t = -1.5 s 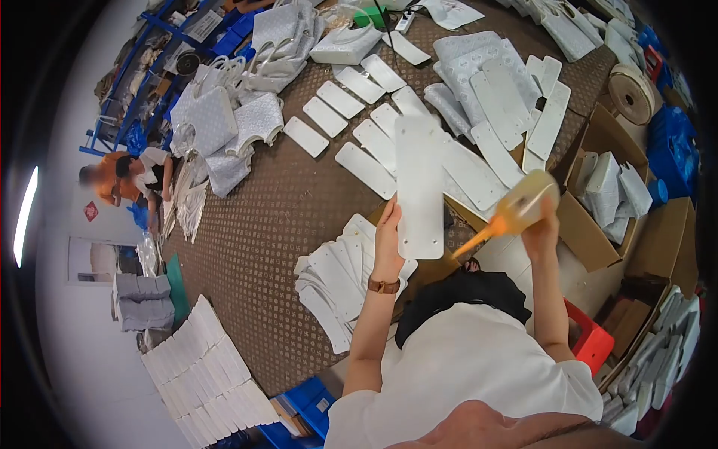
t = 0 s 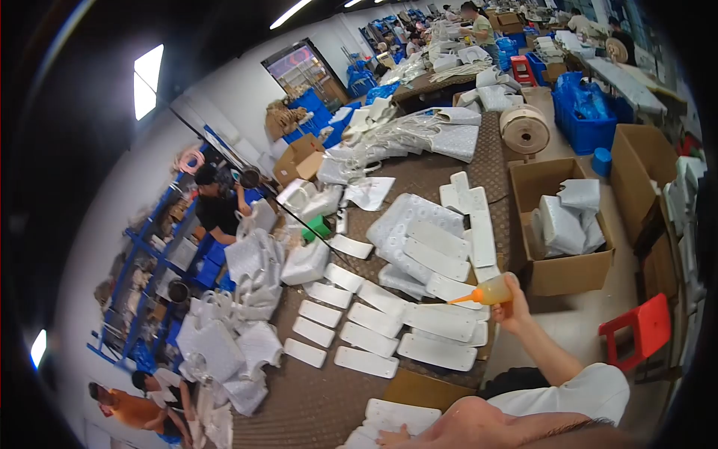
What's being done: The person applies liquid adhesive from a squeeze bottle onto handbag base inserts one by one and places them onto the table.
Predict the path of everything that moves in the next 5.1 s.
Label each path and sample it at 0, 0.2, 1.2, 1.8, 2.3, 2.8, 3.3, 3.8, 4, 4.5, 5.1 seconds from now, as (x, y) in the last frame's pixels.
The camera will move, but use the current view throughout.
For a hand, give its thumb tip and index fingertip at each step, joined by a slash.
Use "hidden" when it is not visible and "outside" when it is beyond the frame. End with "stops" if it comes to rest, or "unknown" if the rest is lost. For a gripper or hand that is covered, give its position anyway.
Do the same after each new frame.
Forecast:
glue squeeze bottle with orange nozzle: (491, 292) (490, 295) (487, 287) (451, 269) (442, 316) (431, 286) (425, 286) (499, 283) (514, 291) (521, 291) (515, 276)
white base insert: hidden hidden (346, 436) (402, 367) (393, 363) (394, 361) (397, 363) (392, 391) (417, 383) (429, 382) (429, 382)
pile of white base inserts: (390, 424) (390, 424) (390, 424) (390, 424) (390, 424) (390, 424) (390, 424) (390, 424) (390, 424) (390, 424) outside
left hand: (387, 419)/(363, 423) (339, 422)/(317, 423) (367, 401)/(364, 393) (388, 375)/(383, 359) (380, 373)/(375, 356) (370, 367)/(375, 352) (373, 368)/(378, 352) (381, 399)/(380, 392) (408, 393)/(406, 388) (420, 392)/(417, 389) outside/(385, 448)
right hand: (511, 274)/(499, 291) (507, 279)/(495, 296) (504, 270)/(492, 285) (466, 251)/(454, 259) (450, 298)/(446, 292) (445, 268)/(437, 265) (439, 270)/(431, 266) (512, 265)/(499, 273) (527, 276)/(515, 284) (533, 277)/(523, 285) (524, 263)/(512, 276)

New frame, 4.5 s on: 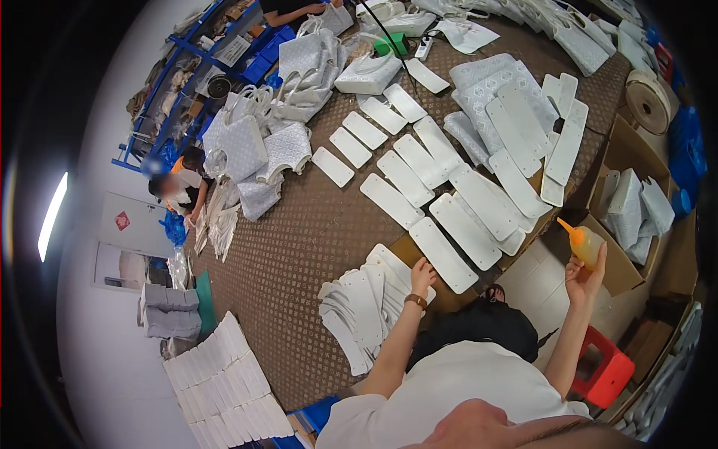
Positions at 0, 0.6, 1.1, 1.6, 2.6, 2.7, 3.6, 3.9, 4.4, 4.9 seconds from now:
glue squeeze bottle with orange nozzle: (586, 246) (587, 224) (544, 219) (554, 250) (457, 295) (442, 299) (409, 322) (465, 202) (436, 216) (432, 294)
white base insert: hidden (391, 298) (385, 287) (384, 296) (372, 307) (373, 305) (355, 289) (356, 291) (357, 293) (351, 273)
pile of white base inserts: (363, 308) (346, 325) (339, 332) (326, 340) (329, 332) stops
left hand: (430, 264)/(428, 258) (386, 319)/(368, 305) (409, 298)/(391, 286) (372, 314)/(360, 302) (367, 319)/(368, 306) (361, 321)/(365, 307) (338, 316)/(338, 291) unknown
right hand: (605, 244)/(590, 240) (603, 220)/(585, 220) (561, 206)/(540, 211) (571, 245)/(551, 246) (474, 304)/(481, 284) (454, 310)/(472, 285) (421, 308)/(427, 281) (497, 205)/(487, 182) (465, 221)/(456, 197) (440, 291)/(436, 277)

